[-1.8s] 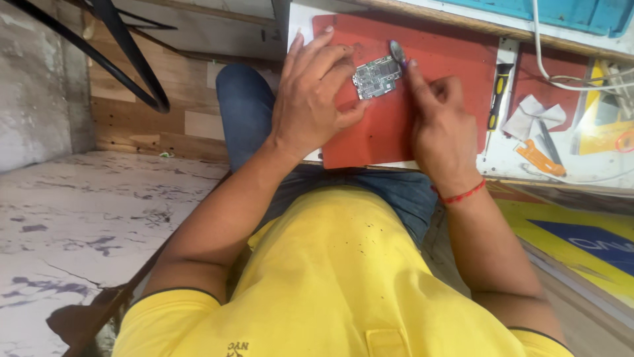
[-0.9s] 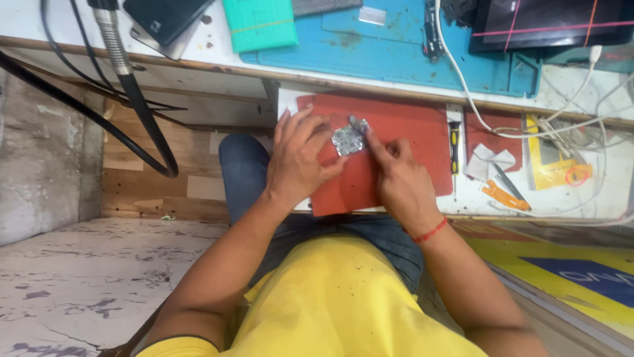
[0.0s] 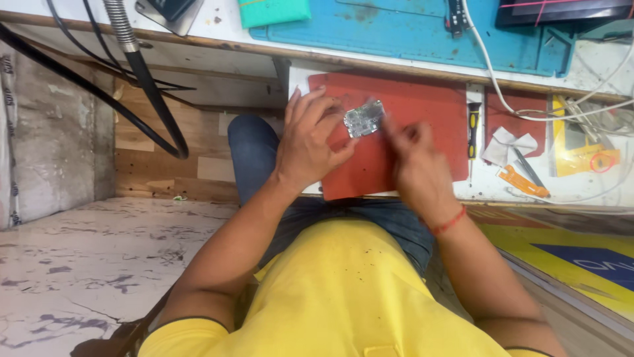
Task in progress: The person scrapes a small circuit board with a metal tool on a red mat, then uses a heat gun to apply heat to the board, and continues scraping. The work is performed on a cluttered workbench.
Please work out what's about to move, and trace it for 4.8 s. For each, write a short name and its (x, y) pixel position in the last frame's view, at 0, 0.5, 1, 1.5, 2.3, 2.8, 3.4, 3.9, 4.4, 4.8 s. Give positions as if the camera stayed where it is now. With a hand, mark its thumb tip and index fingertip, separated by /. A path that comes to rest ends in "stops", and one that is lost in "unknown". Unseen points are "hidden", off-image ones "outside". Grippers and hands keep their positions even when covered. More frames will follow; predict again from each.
small brush-like scraping tool: (378, 109) (384, 104) (373, 100) (373, 105) (370, 120) (360, 131) (385, 110) (384, 106) (378, 102) (377, 108)
left hand: (352, 143)/(343, 114) (355, 142)/(345, 112) (354, 142)/(346, 116) (355, 141)/(347, 114) (359, 140)/(349, 101) (359, 148)/(351, 114) (360, 145)/(349, 112) (358, 141)/(351, 104) (354, 142)/(344, 112) (356, 139)/(348, 108)

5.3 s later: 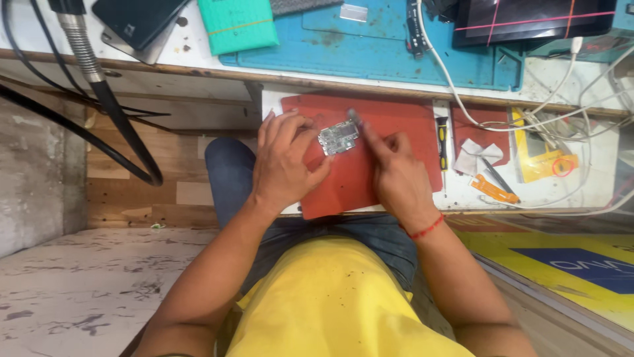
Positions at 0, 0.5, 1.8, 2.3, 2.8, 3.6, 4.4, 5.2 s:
small brush-like scraping tool: (356, 119) (354, 123) (352, 119) (350, 118) (359, 117) (343, 147) (338, 154) (359, 125)
right hand: (378, 168)/(357, 135) (379, 178)/(359, 142) (378, 172)/(356, 139) (373, 169)/(353, 139) (386, 168)/(368, 135) (374, 178)/(352, 151) (377, 178)/(352, 150) (381, 170)/(361, 140)

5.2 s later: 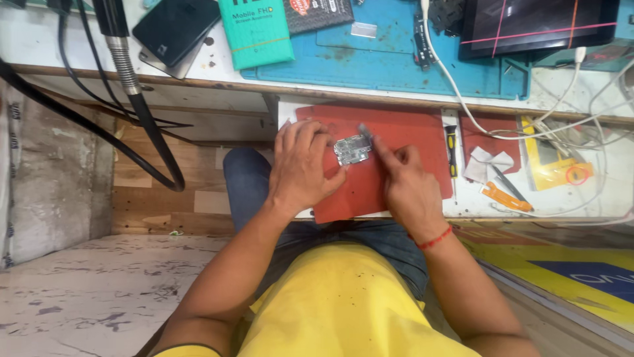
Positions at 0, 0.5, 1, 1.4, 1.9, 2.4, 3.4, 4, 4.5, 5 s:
small circuit board: (353, 149) (352, 149) (352, 148) (355, 155) (358, 156) (356, 148) (353, 155) (348, 160) (348, 158) (343, 159)
small brush-like scraping tool: (367, 133) (366, 131) (368, 140) (363, 161) (354, 165) (347, 154) (348, 163) (361, 143) (357, 143) (354, 145)
left hand: (343, 170)/(329, 141) (343, 169)/(330, 142) (344, 170)/(331, 139) (346, 173)/(334, 141) (346, 177)/(333, 152) (345, 171)/(331, 145) (341, 177)/(330, 152) (338, 179)/(328, 158) (337, 178)/(331, 150) (337, 178)/(326, 149)
right hand: (388, 177)/(368, 147) (388, 181)/(371, 148) (391, 188)/(372, 158) (389, 189)/(370, 152) (392, 201)/(369, 169) (384, 187)/(363, 153) (380, 195)/(361, 160) (381, 193)/(362, 155) stops

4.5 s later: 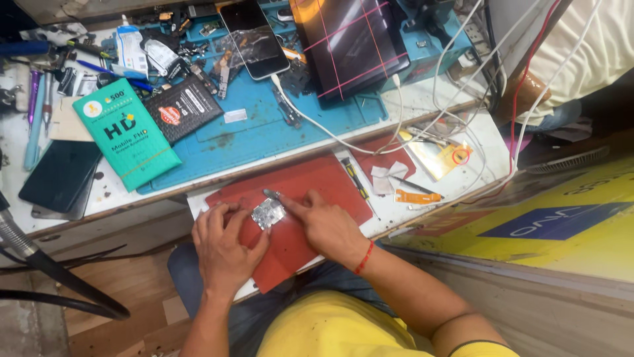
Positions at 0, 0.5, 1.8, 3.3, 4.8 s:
small brush-like scraping tool: (272, 195) (269, 198) (268, 219) (273, 221) (280, 199)
left hand: (266, 235)/(249, 212) (265, 235)/(243, 213) (264, 232)/(242, 208) (265, 230)/(237, 205) (269, 222)/(249, 201)

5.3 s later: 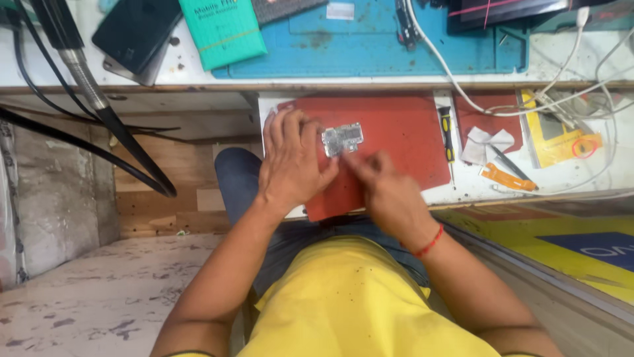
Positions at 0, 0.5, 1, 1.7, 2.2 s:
small circuit board: (342, 139) (338, 138) (331, 145) (330, 151) (336, 149)
small brush-like scraping tool: (340, 150) (335, 146) (336, 152) (336, 137) (342, 151)
left hand: (334, 158)/(317, 125) (337, 157)/(311, 126) (328, 168)/(312, 136) (327, 172)/(309, 149) (329, 171)/(308, 151)

